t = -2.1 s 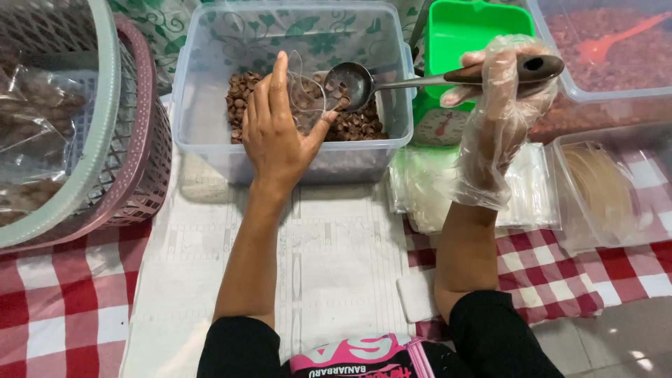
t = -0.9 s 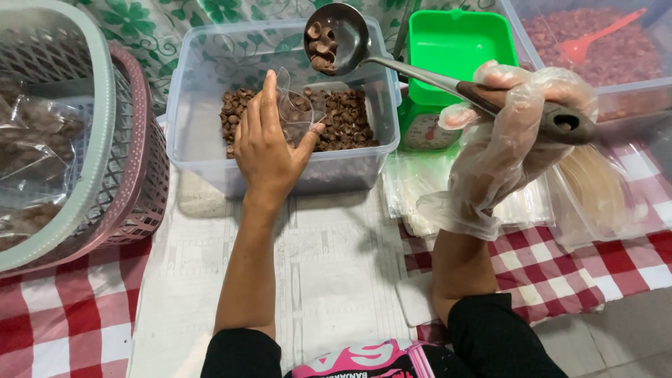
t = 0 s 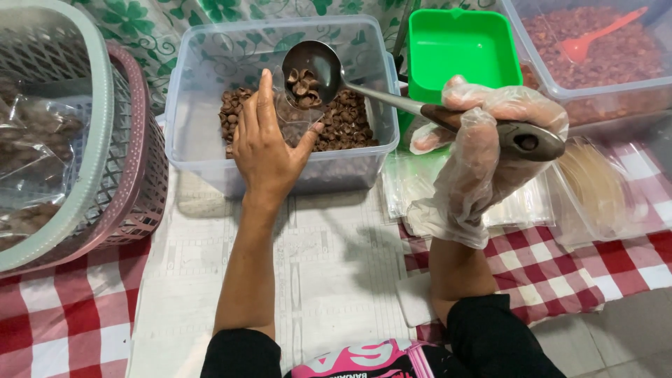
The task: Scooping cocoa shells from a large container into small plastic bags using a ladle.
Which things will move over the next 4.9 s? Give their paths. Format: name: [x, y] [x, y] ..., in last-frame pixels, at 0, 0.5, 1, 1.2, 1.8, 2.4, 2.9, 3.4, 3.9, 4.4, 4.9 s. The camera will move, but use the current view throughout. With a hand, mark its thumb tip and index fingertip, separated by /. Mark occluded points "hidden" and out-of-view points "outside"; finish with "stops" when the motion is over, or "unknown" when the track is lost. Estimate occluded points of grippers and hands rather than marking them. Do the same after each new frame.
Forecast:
metal ladle with dark handle: [399, 102] [372, 111] [358, 113] [358, 113] [381, 100] [360, 108] [347, 125] [352, 122] [354, 120] [365, 115] [371, 109]
right hand: [481, 111]/[500, 112] [422, 161]/[440, 145] [396, 172]/[403, 171] [399, 185]/[406, 175] [427, 154]/[434, 160] [365, 105]/[366, 100] [352, 107]/[355, 112] [361, 94]/[368, 99] [362, 91]/[370, 97] [378, 86]/[388, 90] [404, 73]/[413, 79]

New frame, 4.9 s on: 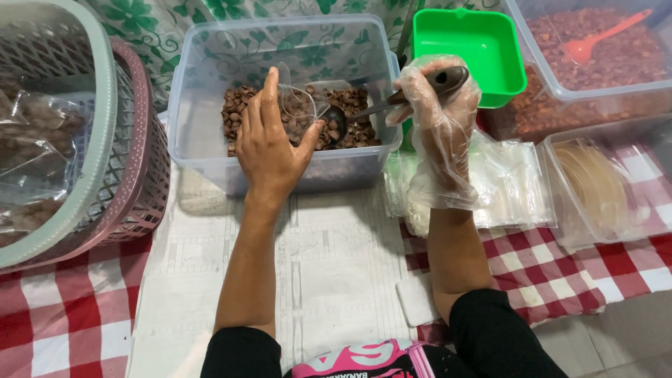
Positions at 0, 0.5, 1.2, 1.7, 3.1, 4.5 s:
metal ladle with dark handle: [376, 108] [399, 91] [417, 78] [430, 73] [412, 91] [364, 115]
right hand: [409, 72]/[418, 79] [461, 58]/[465, 66] [495, 56]/[498, 63] [521, 62]/[525, 63] [497, 88]/[506, 93] [402, 181]/[411, 173]

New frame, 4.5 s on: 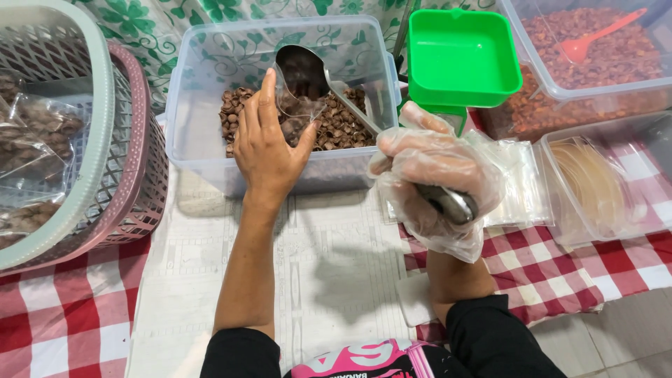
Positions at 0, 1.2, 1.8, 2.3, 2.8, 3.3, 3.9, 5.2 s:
metal ladle with dark handle: [359, 114] [351, 118] [353, 118] [353, 119] [365, 111] [384, 97] [345, 116] [346, 125]
right hand: [398, 179]/[407, 172] [379, 201]/[384, 193] [381, 201]/[388, 192] [380, 202]/[388, 189] [396, 203]/[403, 183] [408, 147]/[414, 146] [347, 101]/[350, 105] [351, 104]/[354, 110]

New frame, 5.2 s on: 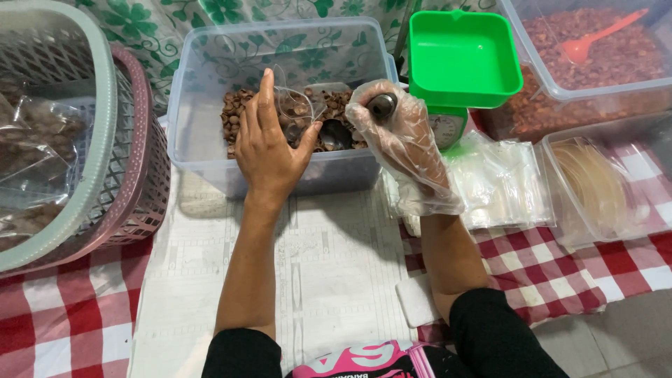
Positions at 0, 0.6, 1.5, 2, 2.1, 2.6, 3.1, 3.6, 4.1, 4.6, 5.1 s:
metal ladle with dark handle: [346, 127] [347, 127] [349, 127] [354, 124] [356, 124] [359, 123] [358, 123] [359, 122] stops
right hand: [352, 105]/[355, 112] [354, 105]/[358, 109] [357, 99]/[362, 106] [361, 97]/[368, 102] [366, 95]/[373, 100] [368, 95]/[374, 100] [368, 93]/[377, 99] [372, 91]/[382, 96] [370, 92]/[380, 99] [371, 90]/[381, 97] [378, 86]/[388, 94]

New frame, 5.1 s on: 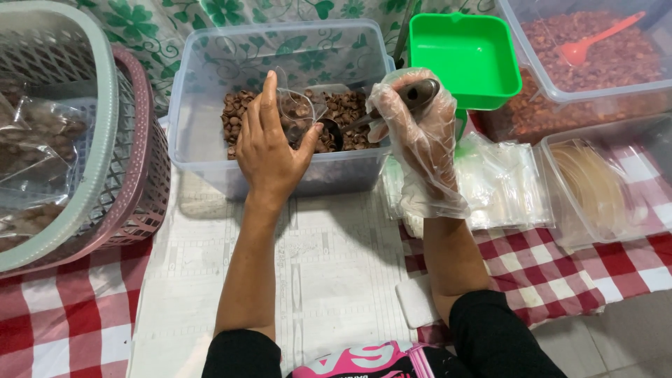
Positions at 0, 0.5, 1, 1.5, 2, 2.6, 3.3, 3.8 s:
metal ladle with dark handle: [363, 121] [366, 118] [368, 117] [370, 115] [372, 115] [373, 116] [384, 112] [402, 98]
right hand: [378, 88]/[388, 95] [384, 89]/[392, 95] [388, 84]/[394, 91] [394, 84]/[399, 90] [397, 82]/[401, 90] [399, 82]/[405, 87] [419, 72]/[426, 79] [468, 62]/[463, 72]

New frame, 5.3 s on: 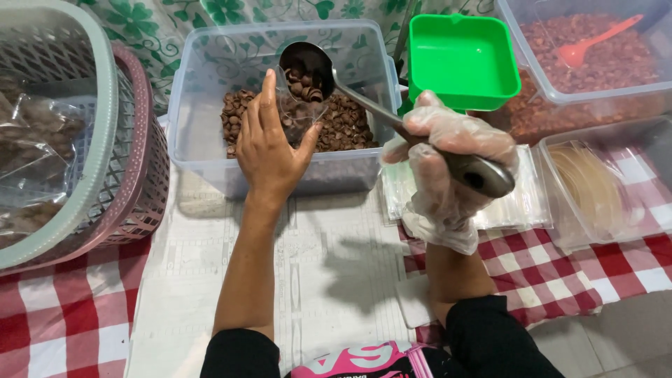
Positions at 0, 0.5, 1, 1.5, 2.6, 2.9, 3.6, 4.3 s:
metal ladle with dark handle: [378, 111] [363, 128] [383, 119] [377, 113] [363, 138] [363, 135] [373, 136] [386, 136]
small clear plastic bag: [298, 111] [294, 112] [289, 111] [277, 108] [276, 108] [275, 109] [313, 141] [349, 130]
left hand: [319, 120]/[270, 77] [319, 118]/[263, 76] [307, 118]/[255, 74] [309, 114]/[237, 74] [308, 114]/[237, 75] [308, 116]/[237, 77] [346, 167]/[284, 118] [358, 156]/[295, 111]
right hand: [429, 153]/[442, 141] [392, 199]/[395, 188] [425, 190]/[434, 195] [379, 115]/[385, 105] [353, 158]/[356, 136] [347, 162]/[353, 125] [341, 163]/[338, 150] [430, 154]/[435, 144]

